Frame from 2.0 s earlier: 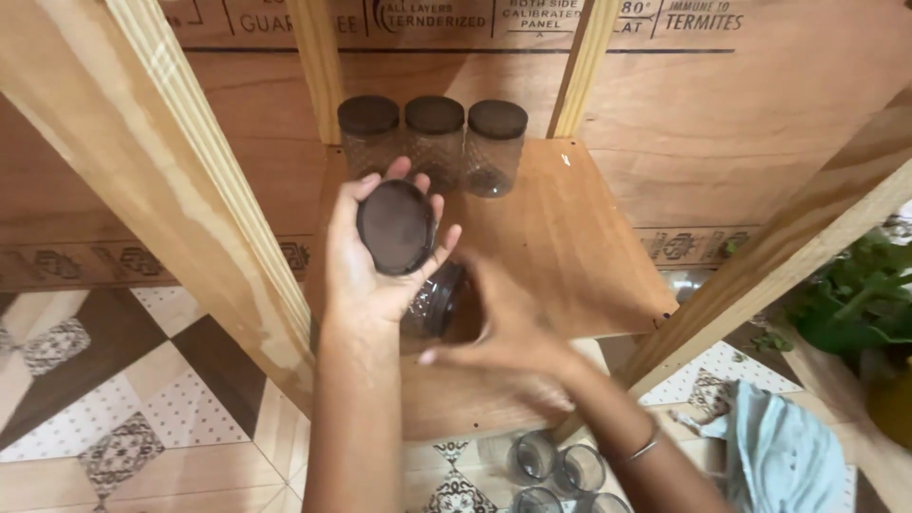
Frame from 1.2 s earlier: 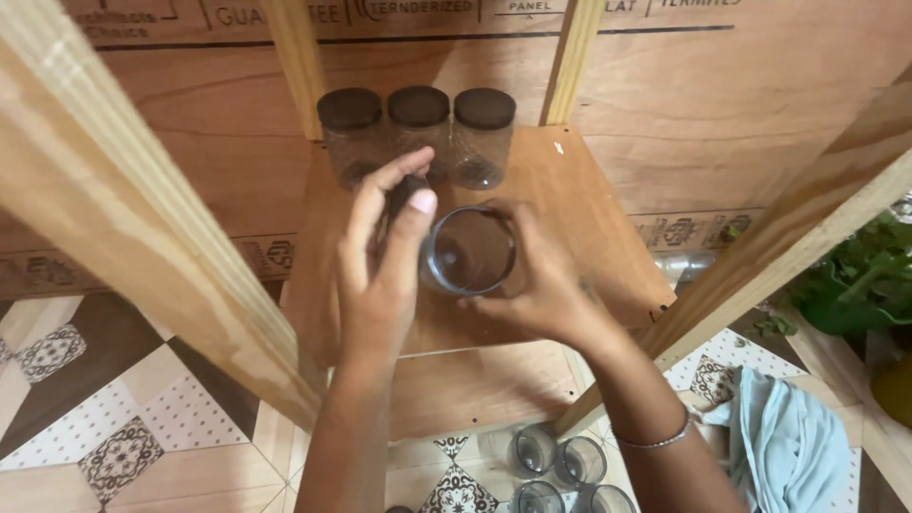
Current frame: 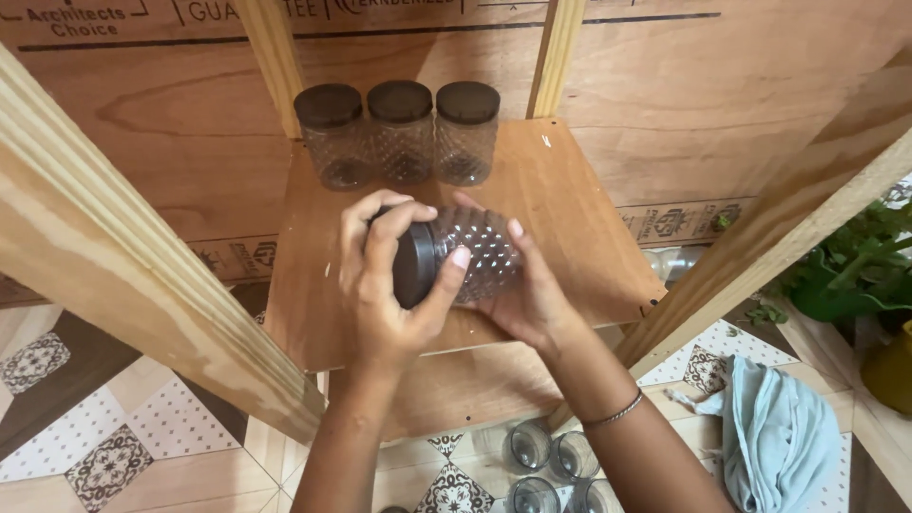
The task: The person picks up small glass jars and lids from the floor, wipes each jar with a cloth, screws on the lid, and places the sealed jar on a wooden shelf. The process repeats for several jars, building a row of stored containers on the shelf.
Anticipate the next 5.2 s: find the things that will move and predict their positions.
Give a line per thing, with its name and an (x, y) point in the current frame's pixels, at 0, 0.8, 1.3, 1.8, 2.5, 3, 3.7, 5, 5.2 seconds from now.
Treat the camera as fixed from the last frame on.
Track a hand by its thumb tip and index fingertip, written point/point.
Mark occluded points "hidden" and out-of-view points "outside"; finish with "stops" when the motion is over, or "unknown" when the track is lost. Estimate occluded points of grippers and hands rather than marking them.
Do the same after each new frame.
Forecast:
quilted smoky glass jar: (472, 256) (500, 250) (493, 240) (463, 265) (490, 258) (503, 257) (490, 266) (526, 278) (509, 264)
dark round jar lid: (412, 262) (415, 262) (407, 244) (385, 265) (422, 270) (418, 264) (404, 297) (428, 314) (405, 300)
left hand: (458, 253)/(422, 212) (475, 249)/(441, 206) (435, 240)/(380, 154) (381, 230)/(389, 186) (451, 255)/(424, 199) (456, 260)/(428, 183) (438, 296)/(411, 225) (499, 343)/(501, 243) (461, 319)/(443, 220)
right hand: (516, 216)/(462, 198) (545, 233)/(517, 193) (543, 214)/(518, 179) (489, 281)/(499, 206) (541, 211)/(491, 211) (570, 240)/(529, 195) (562, 220)/(507, 201) (550, 192)/(494, 213) (561, 193)/(498, 201)

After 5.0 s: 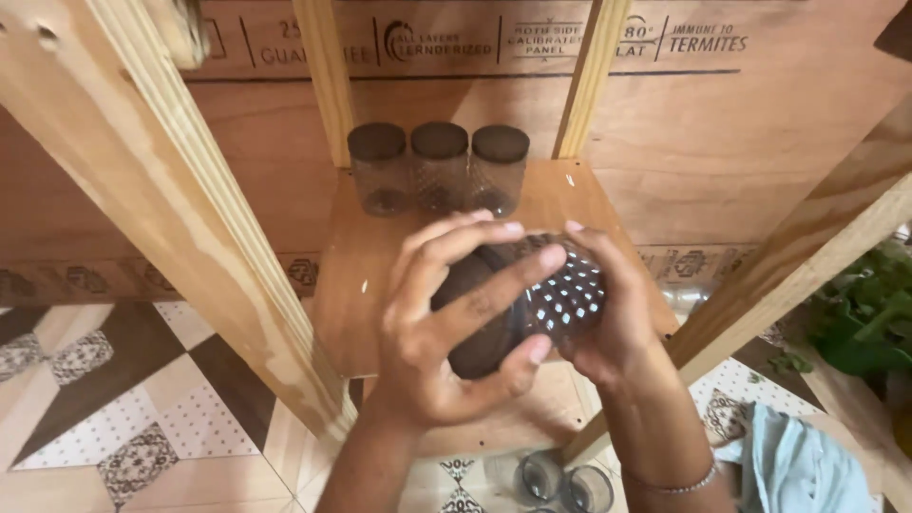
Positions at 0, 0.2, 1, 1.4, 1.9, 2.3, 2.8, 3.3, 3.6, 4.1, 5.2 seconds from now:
quilted smoky glass jar: (553, 295) (537, 283) (516, 282) (527, 292) (494, 286) (488, 295) (533, 282) (506, 284) (464, 313) (529, 228) (469, 208)
dark round jar lid: (476, 313) (456, 302) (437, 297) (477, 305) (421, 288) (414, 295) (469, 281) (445, 277) (422, 268) (530, 193) (471, 174)
left hand: (533, 342)/(540, 257) (501, 321)/(492, 238) (467, 313)/(450, 234) (519, 355)/(461, 258) (402, 254)/(424, 216) (414, 271)/(411, 215) (523, 295)/(441, 200) (489, 285)/(438, 206) (462, 256)/(422, 212) (463, 269)/(429, 234) (488, 294)/(476, 255)
right hand: (577, 221)/(527, 237) (587, 222)/(530, 227) (574, 218)/(518, 229) (556, 229)/(514, 251) (554, 280)/(528, 229) (562, 275)/(523, 245) (571, 236)/(524, 236) (541, 236)/(500, 245) (451, 360)/(466, 273) (501, 254)/(547, 221) (493, 276)/(497, 236)

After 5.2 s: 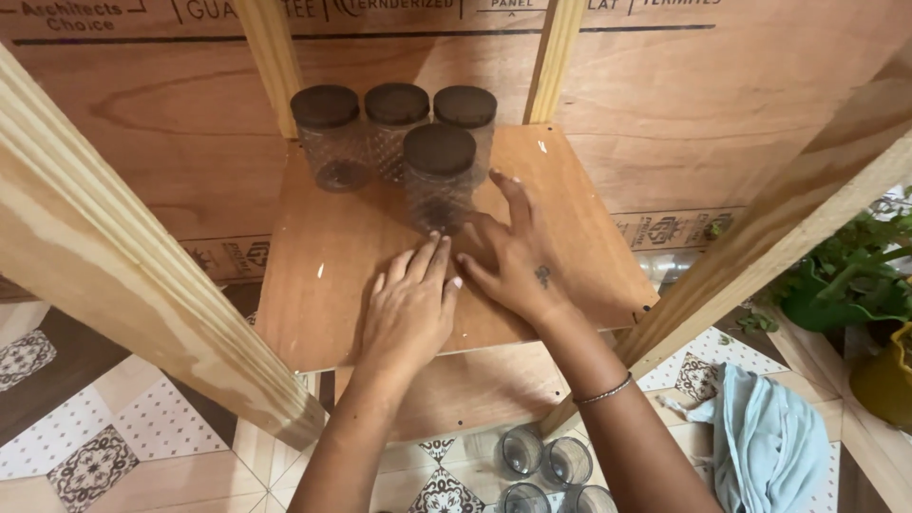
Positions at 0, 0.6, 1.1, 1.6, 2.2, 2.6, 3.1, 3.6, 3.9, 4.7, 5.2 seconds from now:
quilted smoky glass jar: (439, 187) (439, 187) (432, 183) (485, 189) (571, 147) (520, 164) (517, 159) (513, 151) stops
dark round jar lid: (439, 148) (439, 148) (431, 146) (478, 144) (595, 112) (528, 126) (522, 119) stops
quilted smoky glass jar: hidden hidden hidden hidden hidden hidden hidden hidden hidden (465, 463) (423, 450)
left hand: (458, 280)/(444, 236) (455, 277)/(431, 238) (462, 211)/(373, 155) (426, 227)/(427, 199) (440, 233)/(444, 220) (439, 238)/(442, 224) (437, 235)/(440, 223) (451, 261)/(450, 250) (431, 459)/(425, 421) (392, 510)/(385, 493) outside/(387, 503)
right hand: (463, 259)/(465, 215) (457, 260)/(459, 223) (510, 210)/(517, 189) (479, 234)/(536, 159) (530, 173)/(573, 153) (495, 196)/(555, 150) (495, 198)/(548, 148) (505, 253)/(541, 205) (522, 390)/(540, 337) (529, 502)/(495, 462) (451, 500)/(436, 452)

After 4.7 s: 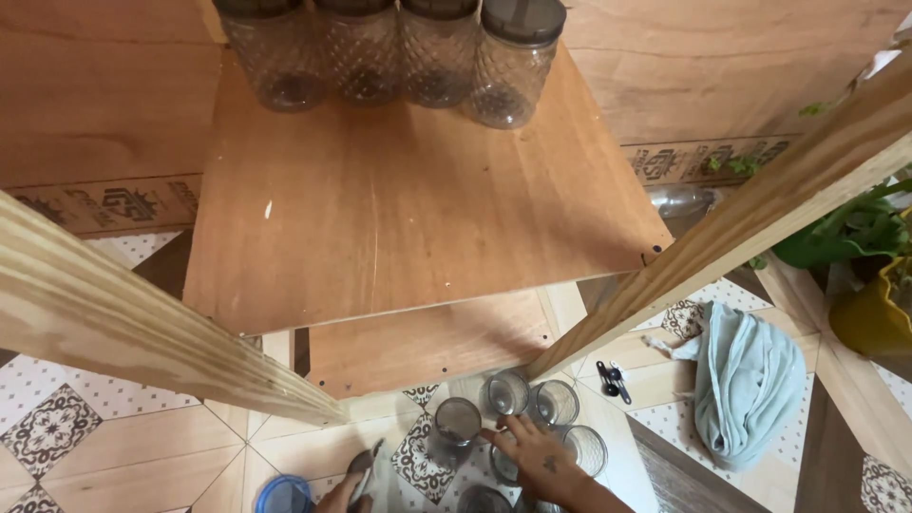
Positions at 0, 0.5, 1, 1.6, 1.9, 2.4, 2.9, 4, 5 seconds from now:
quilted smoky glass jar: (453, 430) (406, 418) (416, 435) (434, 429) (428, 452) (414, 451) (448, 422) (449, 461) (417, 457)
small cream wiping cloth: (382, 484) (395, 486) (375, 430) (408, 467) (403, 453) outside (400, 465) (445, 475) (428, 476)
left hand: (377, 476)/(369, 459) (378, 485)/(372, 469) (400, 459)/(398, 447) (454, 491)/(450, 451) (388, 426)/(400, 412) (395, 442)/(413, 430) (373, 442)/(369, 422) (430, 446)/(442, 429) (426, 432)/(439, 418)
right hand: (520, 468)/(485, 428) (439, 468)/(422, 419) (432, 478)/(443, 460) (462, 456)/(471, 446) (456, 502)/(460, 480) outside/(442, 405) (459, 463)/(457, 390) (482, 510)/(438, 440) (439, 438)/(411, 434)

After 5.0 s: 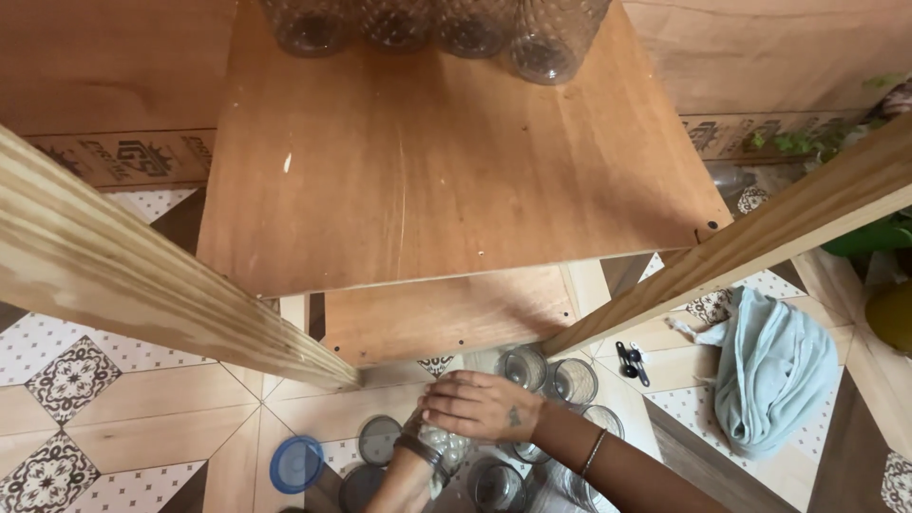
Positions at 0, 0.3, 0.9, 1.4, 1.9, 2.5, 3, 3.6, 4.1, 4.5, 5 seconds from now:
quilted smoky glass jar: (435, 440) (486, 369) (464, 410) (463, 420) (469, 415) (477, 406) (477, 406) (477, 406) (477, 406) (477, 406) (467, 408)
dark round jar lid: (380, 439) (380, 439) (380, 439) (424, 438) (469, 437) (484, 445) (507, 420) (444, 469) (468, 459) (475, 415) (463, 415)
small cream wiping cloth: (436, 453) (408, 455) (391, 426) (372, 423) (466, 416) (480, 463) (471, 436) (414, 389) (399, 413) stops
left hand: (436, 409)/(450, 396) (402, 423)/(400, 401) (408, 459)/(400, 429) (383, 452)/(367, 431) (473, 453)/(454, 415) (477, 471)/(468, 442) (464, 474)/(457, 447) (419, 421)/(402, 409) (468, 482)/(462, 417) (479, 451)/(477, 381) (481, 444)/(477, 390)
right hand: (452, 418)/(424, 412) (494, 400)/(484, 334) (464, 443)/(468, 378) (468, 454)/(476, 387) (485, 406)/(445, 404) (488, 406)/(460, 428) (517, 395)/(507, 399) (464, 439)/(455, 440) (489, 426)/(479, 427) (499, 418)/(494, 398) (501, 415)/(496, 394)

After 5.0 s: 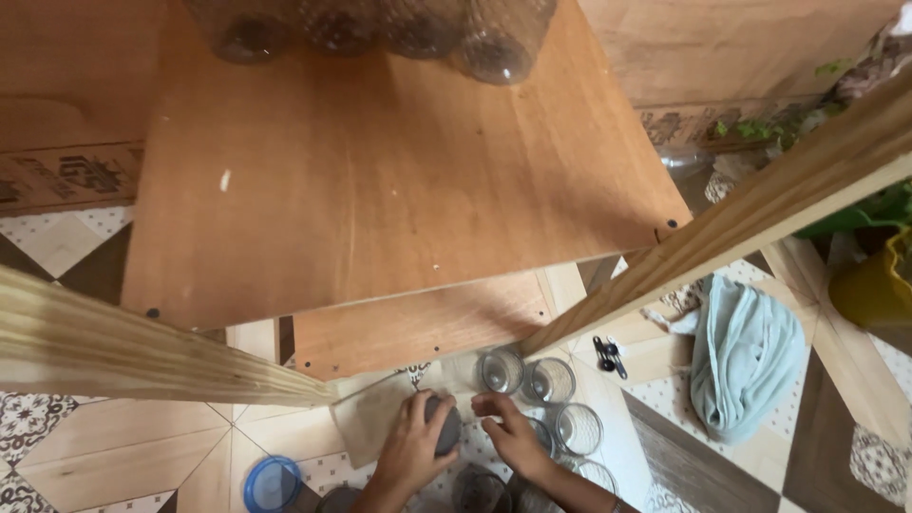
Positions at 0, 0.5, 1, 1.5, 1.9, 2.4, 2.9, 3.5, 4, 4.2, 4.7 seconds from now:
quilted smoky glass jar: (504, 36) (504, 36) (504, 36) (504, 36) (504, 36) (504, 36) (540, 26) (521, 40) (512, 61) stops
quilted smoky glass jar: (439, 427) (483, 475) outside (580, 141) (406, 128) (463, 186) (319, 96) (367, 72) (377, 67) (399, 54) (410, 52)
dark round jar lid: (440, 425) (435, 482) (411, 493) (408, 180) (274, 131) (385, 144) (308, 4) outside outside outside outside
left hand: (460, 452)/(454, 397) (476, 477)/(440, 424) (441, 481)/(420, 427) (499, 199)/outside (256, 24)/outside (463, 156)/outside (392, 124)/(192, 28) (400, 149)/(349, 118) (401, 156)/(357, 116) (410, 163)/(384, 109) (417, 163)/(384, 108)
right hand: (480, 420)/(475, 398) (491, 441)/(479, 400) (512, 491)/(510, 449) outside/(468, 45) (471, 67)/(476, 25) (487, 94)/(410, 107) (533, 70)/(574, 39) (484, 95)/(573, 48) (481, 121)/(548, 60) (481, 122)/(552, 51) (506, 104)/(554, 54)

